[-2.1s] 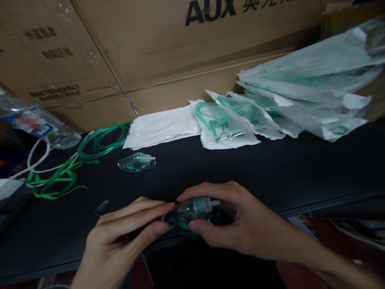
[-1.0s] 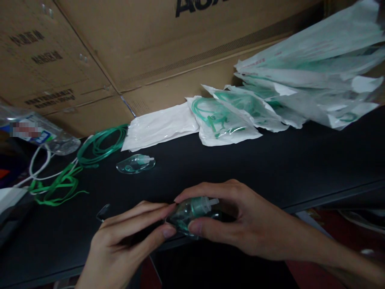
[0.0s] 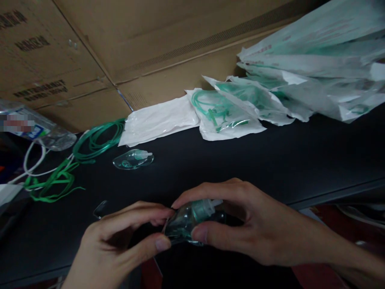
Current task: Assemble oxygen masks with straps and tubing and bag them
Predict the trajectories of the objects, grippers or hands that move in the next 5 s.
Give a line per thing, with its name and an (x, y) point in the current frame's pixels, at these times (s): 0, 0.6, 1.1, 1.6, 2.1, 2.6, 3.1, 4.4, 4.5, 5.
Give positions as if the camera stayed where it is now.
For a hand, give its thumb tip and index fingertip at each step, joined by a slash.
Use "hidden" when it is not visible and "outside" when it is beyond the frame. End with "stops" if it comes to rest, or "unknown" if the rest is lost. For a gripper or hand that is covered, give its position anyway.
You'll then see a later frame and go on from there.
clear green oxygen mask: (189, 221) (191, 230) (182, 229) (172, 202) (171, 202) (170, 212) (171, 206) (169, 216) (169, 217) (167, 223)
left hand: (172, 235)/(167, 218) (166, 235)/(167, 226) unknown
right hand: (189, 242)/(168, 221) (192, 259)/(167, 230) (196, 256)/(161, 240) (185, 245)/(161, 235) (179, 208)/(172, 205) (165, 213)/(169, 216) (165, 206)/(157, 208) (153, 219)/(160, 220) (155, 220)/(160, 221) (155, 227)/(149, 224)

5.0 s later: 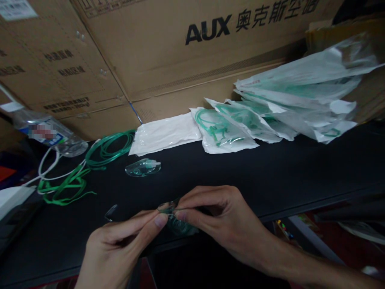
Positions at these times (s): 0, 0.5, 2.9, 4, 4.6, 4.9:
clear green oxygen mask: (179, 219) (192, 222) (205, 173) (218, 181) (215, 184) (211, 183)
green elastic strap: (66, 188) (66, 188) hidden (170, 156) (172, 158) (171, 160)
left hand: (171, 213)/(164, 213) (175, 222)/(175, 216) unknown
right hand: (172, 219)/(166, 218) (173, 213)/(180, 221) (210, 172)/(196, 168) (222, 183)/(204, 183) (213, 190)/(202, 187) (214, 189)/(217, 163)

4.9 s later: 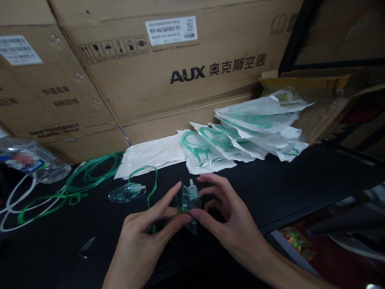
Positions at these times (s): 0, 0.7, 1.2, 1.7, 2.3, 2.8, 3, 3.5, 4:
clear green oxygen mask: (189, 206) (192, 208) (193, 209) (192, 213) (197, 201) (201, 188) (203, 189) (209, 189) (213, 188)
green elastic strap: (153, 186) (153, 187) (149, 188) (150, 195) (152, 193) (158, 194) (159, 194) (172, 184) (176, 192)
left hand: (187, 217)/(181, 183) (189, 221)/(194, 203) (185, 217)/(189, 209) (186, 217)/(189, 209) (192, 220)/(193, 200) (134, 171)/(127, 178) (133, 176)/(132, 179) (145, 160)/(144, 160) (161, 186)/(159, 182)
right hand: (192, 212)/(195, 187) (198, 215)/(189, 214) (201, 215)/(190, 215) (227, 199)/(222, 205) (196, 215)/(188, 195) (204, 197)/(197, 186) (206, 197)/(197, 186) (213, 187)/(204, 186) (214, 192)/(214, 181)

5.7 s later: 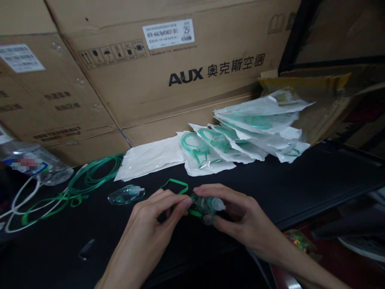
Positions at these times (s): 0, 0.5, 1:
right hand: (207, 221)/(197, 196) (216, 208)/(196, 195) (202, 202)/(197, 193)

